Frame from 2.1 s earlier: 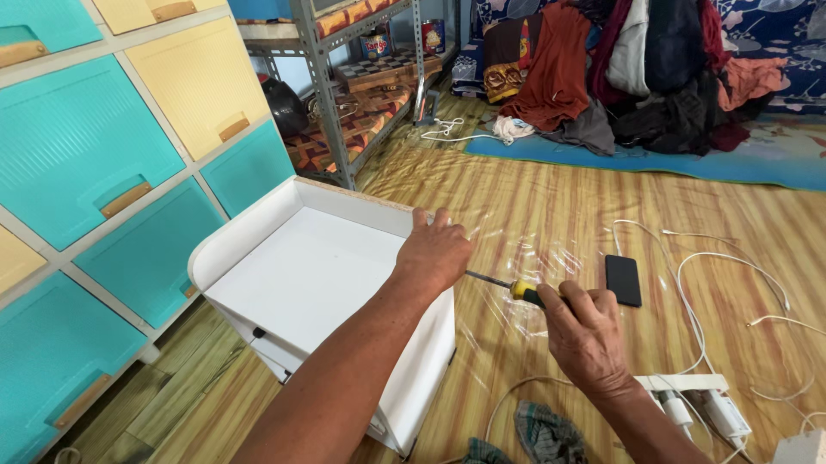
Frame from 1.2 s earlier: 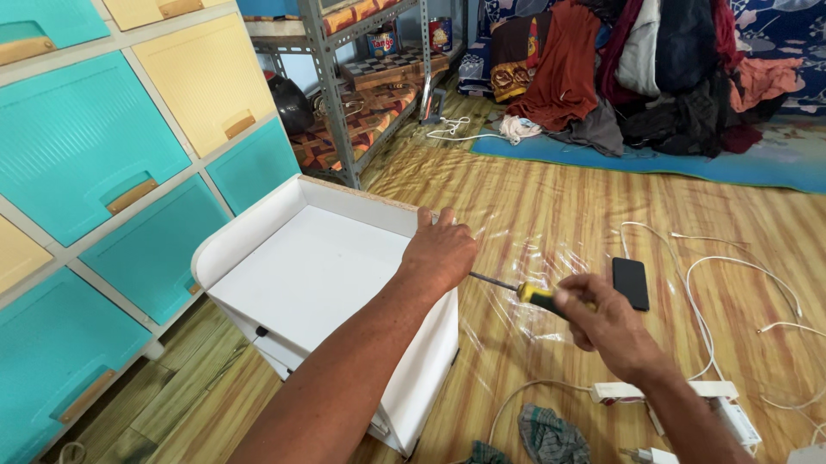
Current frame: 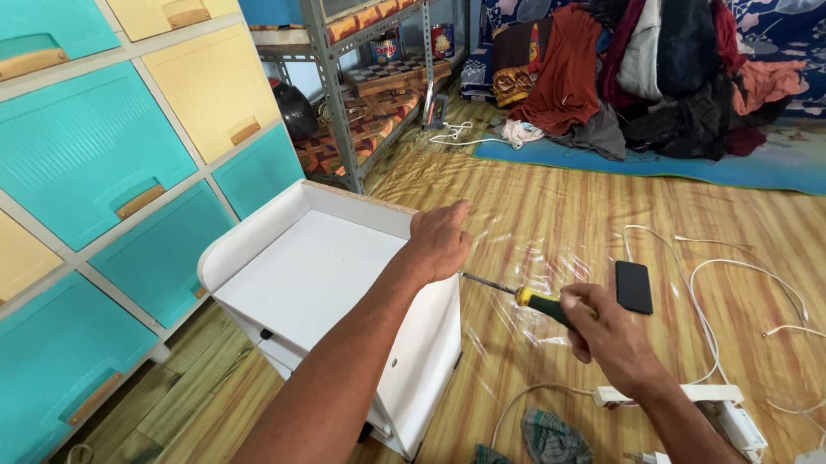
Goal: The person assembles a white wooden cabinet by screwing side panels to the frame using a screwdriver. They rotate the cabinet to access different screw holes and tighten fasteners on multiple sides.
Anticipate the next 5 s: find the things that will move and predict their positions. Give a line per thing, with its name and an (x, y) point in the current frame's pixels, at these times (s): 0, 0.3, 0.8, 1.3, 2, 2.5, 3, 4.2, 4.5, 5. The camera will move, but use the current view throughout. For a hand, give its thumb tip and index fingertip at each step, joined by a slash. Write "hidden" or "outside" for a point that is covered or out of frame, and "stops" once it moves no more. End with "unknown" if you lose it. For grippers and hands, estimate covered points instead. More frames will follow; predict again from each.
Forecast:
yellow and black screwdriver: (524, 296) (525, 295) (525, 294) (526, 293) (524, 295) (525, 298) (522, 294) (526, 334) stops
left hand: (462, 234)/(466, 204) (462, 235)/(466, 205) (463, 234)/(468, 206) (464, 234)/(470, 209) (465, 232)/(469, 209) (468, 234)/(472, 212) (456, 285)/(485, 245) (433, 292)/(443, 228) (427, 289)/(455, 232) (426, 293)/(462, 239)
right hand: (572, 304)/(565, 304) (567, 295)/(562, 313) (546, 322)/(553, 294) (556, 316)/(565, 292) (559, 313)/(564, 308) (546, 318)/(550, 294) (542, 318)/(545, 289) (554, 363)/(543, 328) (540, 356)/(548, 330) (535, 358)/(543, 351)

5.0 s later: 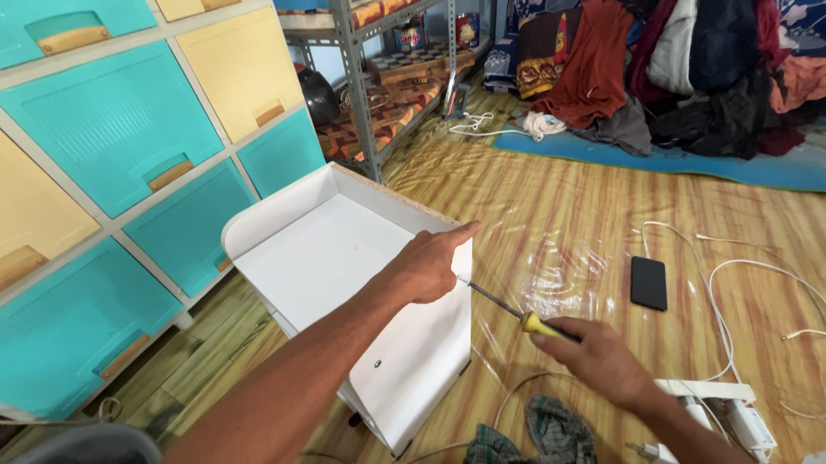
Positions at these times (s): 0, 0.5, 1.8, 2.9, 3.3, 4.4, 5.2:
yellow and black screwdriver: (530, 322) (532, 323) (555, 330) (556, 327) (553, 326) (546, 324) (539, 325)
left hand: (437, 273)/(474, 223) (333, 261)/(336, 270) (423, 287)/(443, 281) (421, 302)/(439, 296) (425, 301)/(442, 295) (423, 307)/(440, 301) (425, 311)/(442, 307)
right hand: (541, 343)/(549, 337) (539, 343)/(545, 322) (557, 349)/(564, 344) (558, 340)/(576, 364) (550, 341)/(568, 335) (545, 338)/(569, 355) (538, 340)/(550, 318)

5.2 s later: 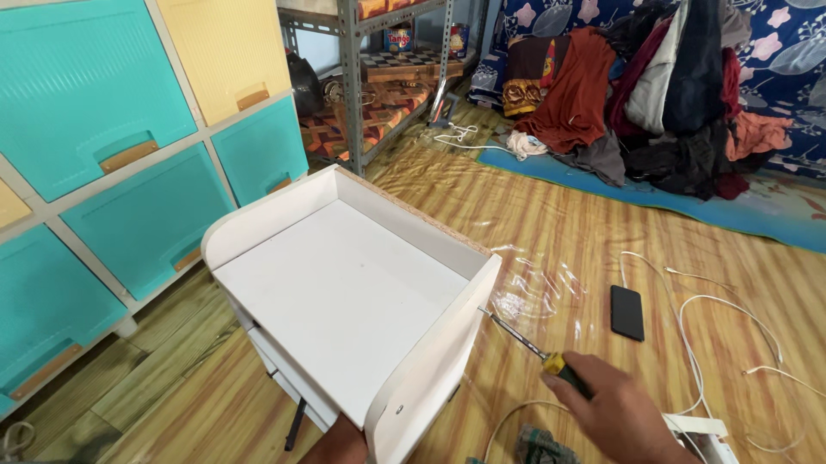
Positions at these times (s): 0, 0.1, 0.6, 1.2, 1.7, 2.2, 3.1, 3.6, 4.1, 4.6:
white wooden cabinet: (351, 311) (348, 309) (360, 303) (375, 305) (363, 309) (341, 330) (354, 320) (354, 339) (366, 347) (374, 338)
yellow and black screwdriver: (554, 363) (552, 362) (572, 376) (603, 381) (576, 360) (573, 362) (560, 373) (516, 381) (517, 378) (507, 382)
left hand: (422, 335)/(438, 330) (422, 336)/(437, 331) (426, 333)/(441, 327) (429, 340)/(444, 333) (435, 360)/(449, 352) (307, 356)/(300, 344) (453, 310)/(466, 287) (440, 342)/(437, 279) (435, 338)/(469, 290) (439, 336)/(463, 304)
right hand: (552, 380)/(565, 357) (550, 372)/(570, 395) (569, 383)/(578, 401) (591, 400)/(618, 407) (562, 381)/(580, 352) (564, 382)/(585, 368) (575, 406)/(575, 383) (527, 406)/(529, 392) (543, 411)/(533, 370) (503, 403)/(512, 384)

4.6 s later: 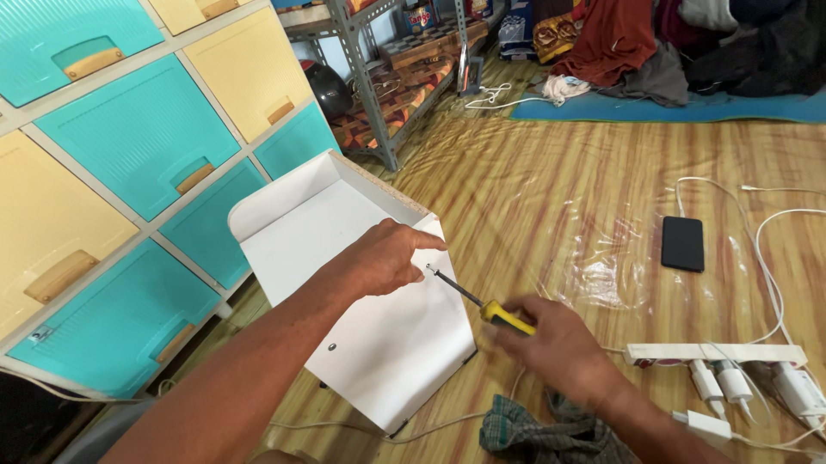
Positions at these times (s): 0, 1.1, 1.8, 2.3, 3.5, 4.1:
left hand: (418, 277)/(441, 246) (419, 273)/(446, 244) (418, 273)/(445, 246) (420, 278)/(443, 254) (419, 278)/(447, 237) (414, 271)/(394, 249)
right hand: (485, 329)/(501, 314) (500, 332)/(514, 295) (496, 333)/(513, 311) (512, 324)/(515, 312) (488, 317)/(496, 317) (495, 325)/(507, 301)

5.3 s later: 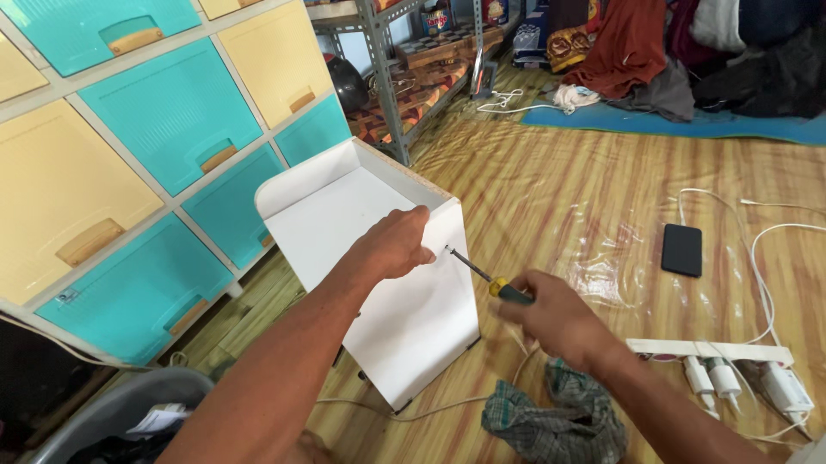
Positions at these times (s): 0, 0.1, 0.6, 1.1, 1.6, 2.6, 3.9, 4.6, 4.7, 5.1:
right hand: (505, 307)/(516, 309) (507, 308)/(523, 292) (513, 301)/(527, 294) (499, 302)/(518, 301) (502, 306)/(515, 303) (502, 296)/(510, 310) (522, 308)/(519, 272) (506, 293)/(516, 304) (507, 289)/(516, 302) (504, 292)/(511, 312)

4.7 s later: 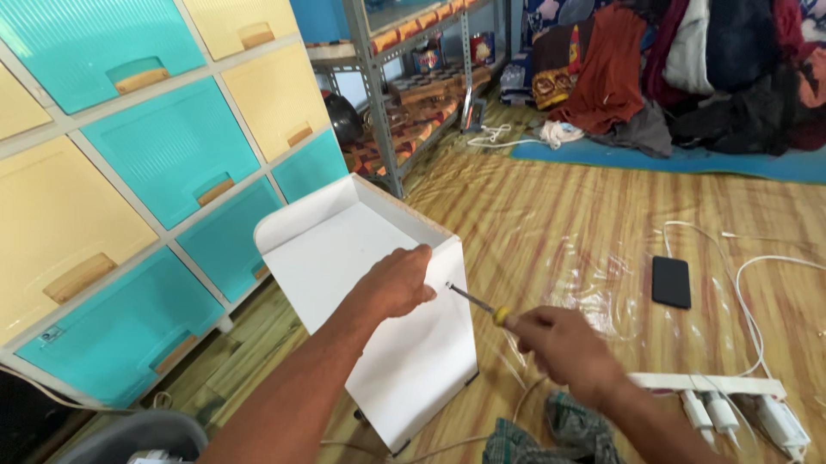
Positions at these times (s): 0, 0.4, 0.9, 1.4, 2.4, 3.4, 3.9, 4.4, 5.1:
right hand: (510, 325)/(518, 337) (506, 328)/(513, 348) (504, 338)/(517, 332) (501, 325)/(514, 349) (502, 332)/(517, 329) (492, 336)/(509, 313) (505, 332)/(518, 311) (488, 339)/(512, 318) (508, 334)/(513, 312)

